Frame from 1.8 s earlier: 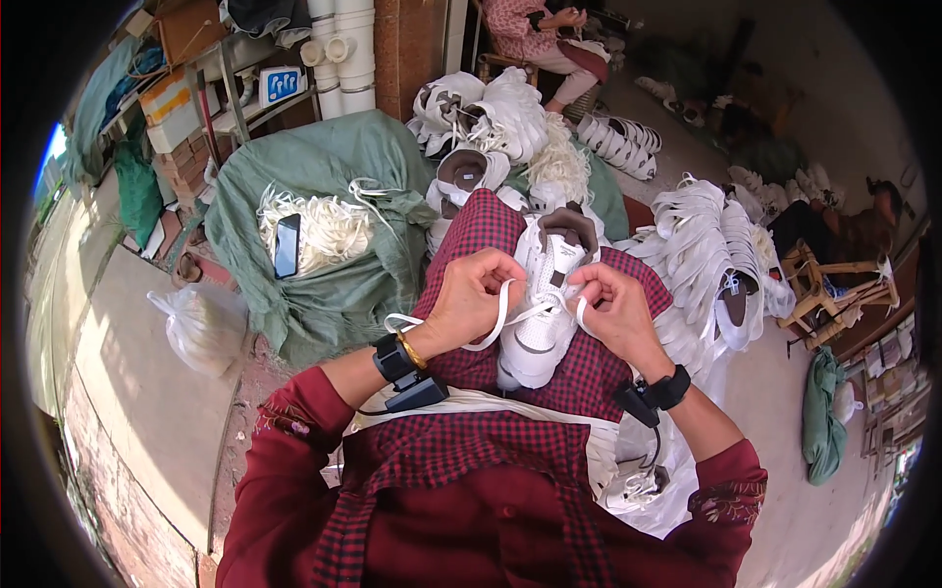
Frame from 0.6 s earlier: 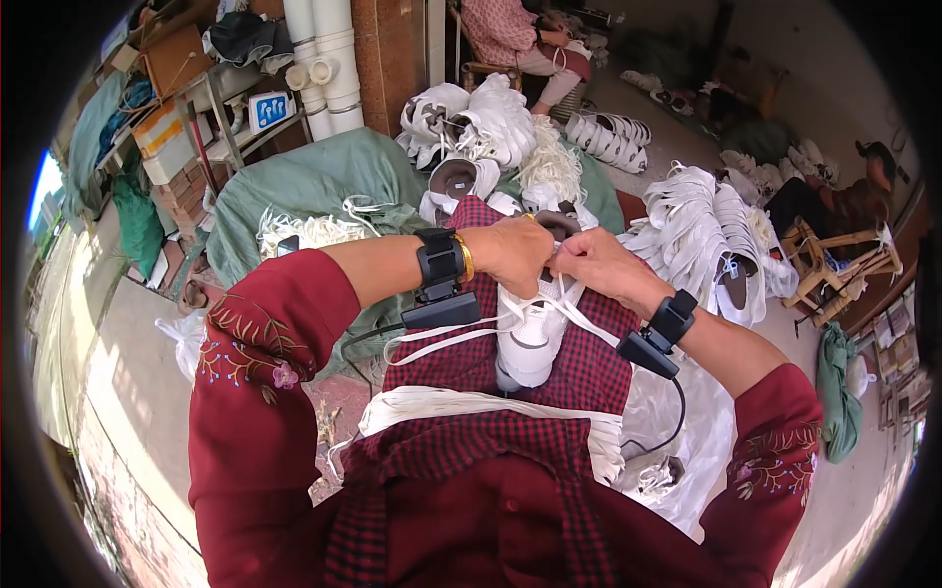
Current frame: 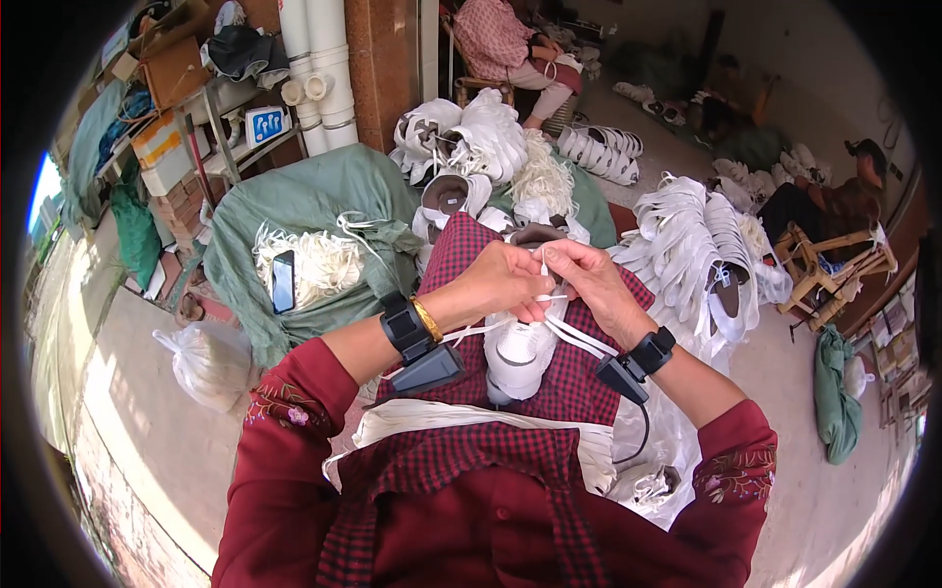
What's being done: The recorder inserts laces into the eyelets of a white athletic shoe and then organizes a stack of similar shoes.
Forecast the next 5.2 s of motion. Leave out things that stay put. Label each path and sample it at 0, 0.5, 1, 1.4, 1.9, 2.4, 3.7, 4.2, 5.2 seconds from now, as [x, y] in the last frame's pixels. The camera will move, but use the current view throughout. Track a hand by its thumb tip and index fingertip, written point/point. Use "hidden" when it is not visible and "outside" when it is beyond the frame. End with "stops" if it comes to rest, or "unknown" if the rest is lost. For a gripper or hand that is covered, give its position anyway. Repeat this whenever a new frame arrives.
white flat shoelace: [539, 312] [527, 315] [529, 301] [526, 302] [531, 315] [533, 317] [527, 297] [526, 298] [536, 305]
left hand: [551, 279]/[547, 288] [545, 263]/[550, 284] [307, 208]/[313, 217] [481, 301]/[474, 273] [511, 315]/[512, 308] [520, 313]/[500, 310] [498, 301]/[497, 270] [488, 302]/[493, 278] [519, 309]/[507, 285]
right hand: [551, 253]/[538, 265] [537, 305]/[542, 290] [742, 260]/[742, 269] [607, 316]/[608, 286] [553, 336]/[551, 298] [552, 334]/[550, 301] [646, 294]/[647, 286] [559, 338]/[559, 323] [564, 333]/[581, 328]

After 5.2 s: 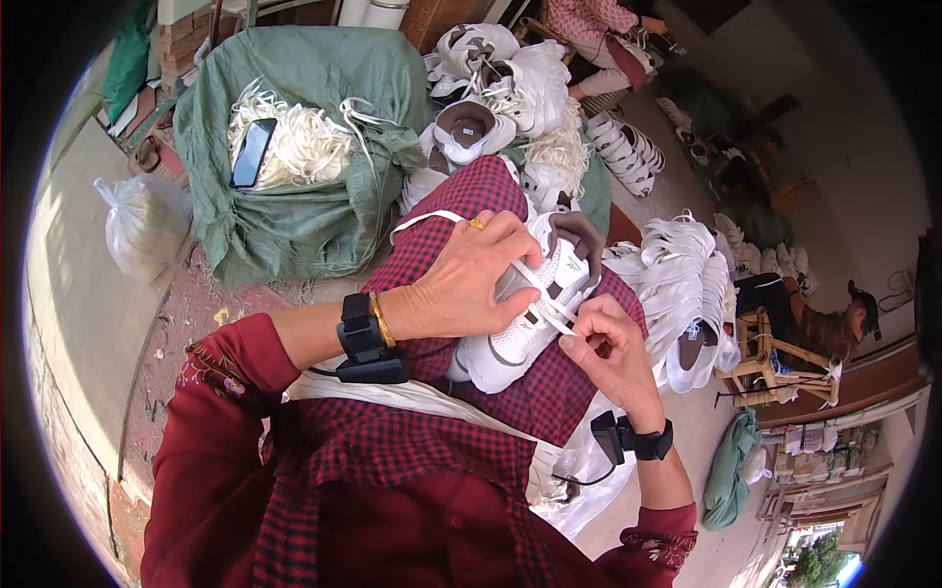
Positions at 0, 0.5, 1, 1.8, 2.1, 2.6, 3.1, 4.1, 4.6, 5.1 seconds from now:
white athletic shoe: [533, 304] [534, 303] [533, 303] [535, 302] [537, 302] [527, 300] [537, 305] [546, 322] [542, 320] [525, 298]
white flat shoelace: [546, 301] [526, 285] [532, 292] [539, 299] [538, 294] [532, 293] [542, 296] [553, 304] [576, 292] [608, 279]
left hand: [527, 297]/[526, 267] [461, 200]/[438, 208] [489, 278]/[511, 261] [498, 258]/[482, 245] [503, 272]/[500, 250] [486, 242]/[474, 226] [349, 92]/[358, 82] outside [503, 300]/[532, 303] [520, 274]/[519, 262]
right hand: [563, 343]/[580, 344] [551, 343]/[571, 326] [559, 322]/[571, 301] [586, 320]/[594, 317] [593, 317]/[600, 319] [594, 321]/[598, 313] [704, 357]/[707, 350] [867, 354]/[873, 337] unknown

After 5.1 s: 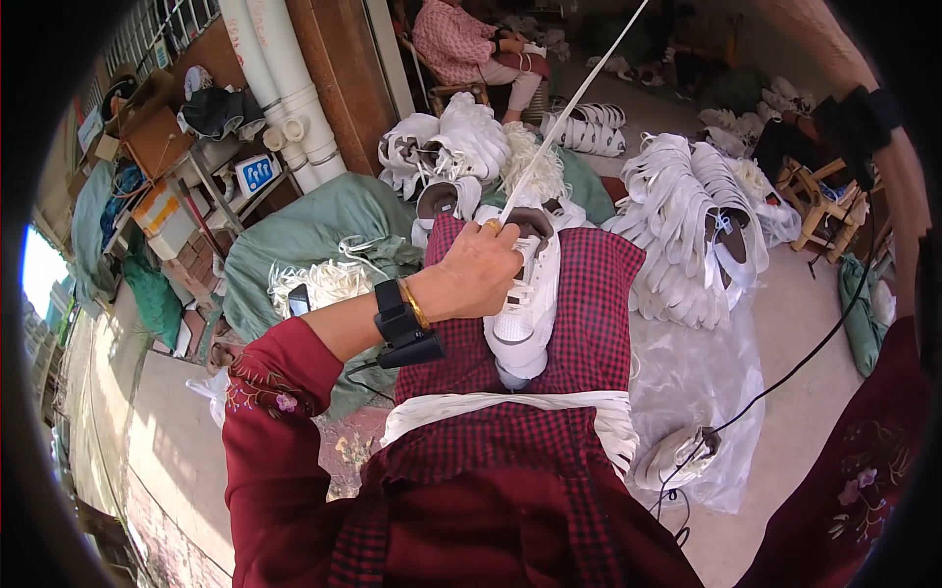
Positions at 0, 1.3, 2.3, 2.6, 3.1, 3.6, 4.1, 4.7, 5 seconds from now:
white flat shoelace: [518, 235] [513, 285] [518, 287] [525, 287] [524, 289] [526, 289] [527, 290] [505, 293] [523, 283]
left hand: [508, 280]/[502, 271] [265, 289]/[259, 279] [424, 244]/[431, 232] [490, 272]/[496, 263] [495, 286]/[496, 281] [497, 285]/[502, 259] [494, 287]/[517, 249] [493, 277]/[497, 264] [481, 268]/[502, 260]
right hand: outside [835, 237]/[835, 233] [569, 277]/[568, 272] [569, 286]/[569, 279] [561, 282]/[562, 273] [561, 287]/[562, 271] [561, 283]/[561, 260] [513, 275]/[520, 256] [575, 240]/[582, 229]

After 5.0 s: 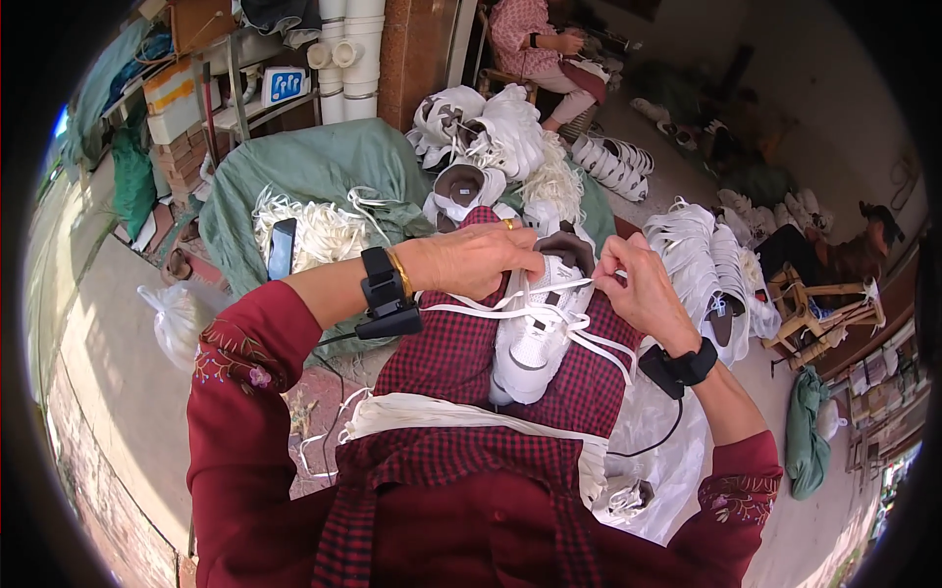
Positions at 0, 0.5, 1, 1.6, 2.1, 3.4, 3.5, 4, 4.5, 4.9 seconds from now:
white flat shoelace: [542, 306] [557, 312] [549, 319] [546, 318] [546, 320] [552, 313] [560, 310] [573, 318] [571, 309] [564, 312]
left hand: [503, 276]/[528, 276] [590, 276]/[580, 284] [532, 294]/[528, 292] [535, 299]/[533, 303] [533, 299]/[526, 294] [554, 291]/[579, 258] [554, 283]/[579, 255] [555, 309]/[550, 303] [548, 309]/[552, 307] [546, 309]/[551, 306]
right hand: [604, 281]/[617, 274] [612, 283]/[624, 273] [550, 269]/[552, 266] [549, 264]/[543, 263] [550, 266]/[543, 260] [600, 304]/[601, 292] [649, 300]/[648, 294] [605, 316]/[616, 317] [578, 329]/[582, 330] [573, 319]/[576, 322]

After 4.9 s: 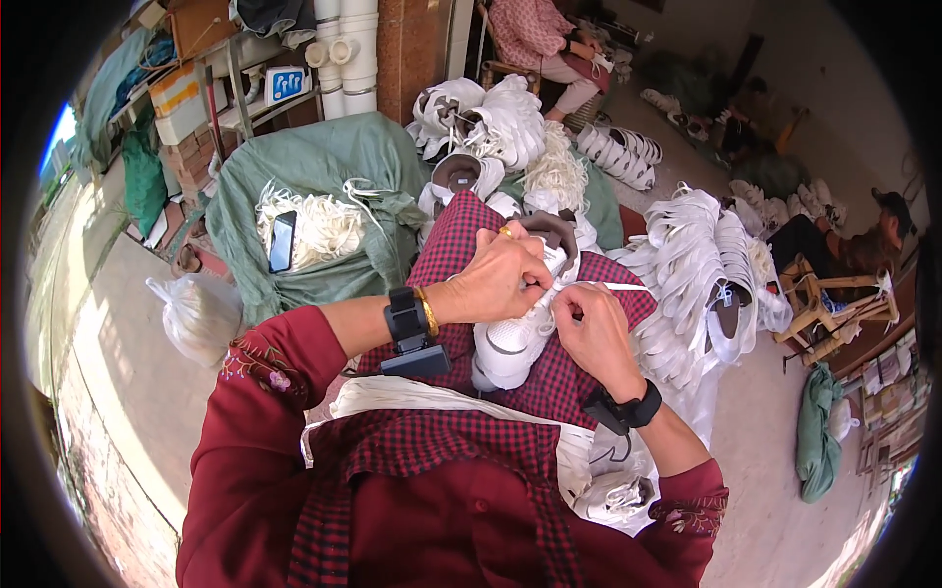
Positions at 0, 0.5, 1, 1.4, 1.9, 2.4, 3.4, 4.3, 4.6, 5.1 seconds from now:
white flat shoelace: [551, 297] [549, 300] [503, 277] [526, 291] [539, 290] [529, 293] [525, 295] [521, 298] [524, 294] [527, 284]
left hand: [532, 294]/[537, 290] [523, 287]/[526, 284] [429, 213]/[430, 206] [517, 247]/[519, 238] [530, 283]/[528, 271] [520, 287]/[518, 277] [517, 276]/[520, 265] [507, 274]/[513, 273] [521, 278]/[512, 274] [433, 220]/[423, 217]
right hand: [560, 305]/[564, 308] [562, 305]/[565, 272] [521, 249]/[518, 234] [560, 251]/[554, 251] [570, 296]/[564, 294] [554, 297]/[551, 293] [551, 286]/[555, 287] [542, 283]/[561, 262] [542, 281]/[549, 262] [573, 255]/[562, 267]

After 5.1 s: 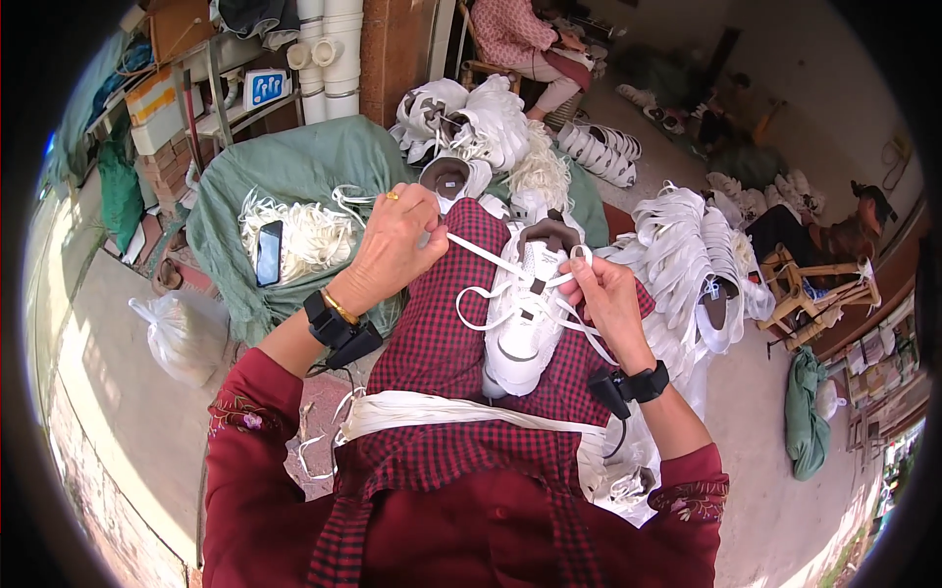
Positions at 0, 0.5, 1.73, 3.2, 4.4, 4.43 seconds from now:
left hand: [435, 229]/[425, 227] [291, 193]/[284, 184] [510, 318]/[509, 307] [477, 266]/[494, 256] [490, 286]/[517, 275] [485, 285]/[515, 274]
right hand: [576, 261]/[564, 272] [668, 290]/[660, 304] [552, 313]/[554, 303] [581, 293]/[578, 271] [563, 309]/[559, 280] [564, 309]/[559, 280]

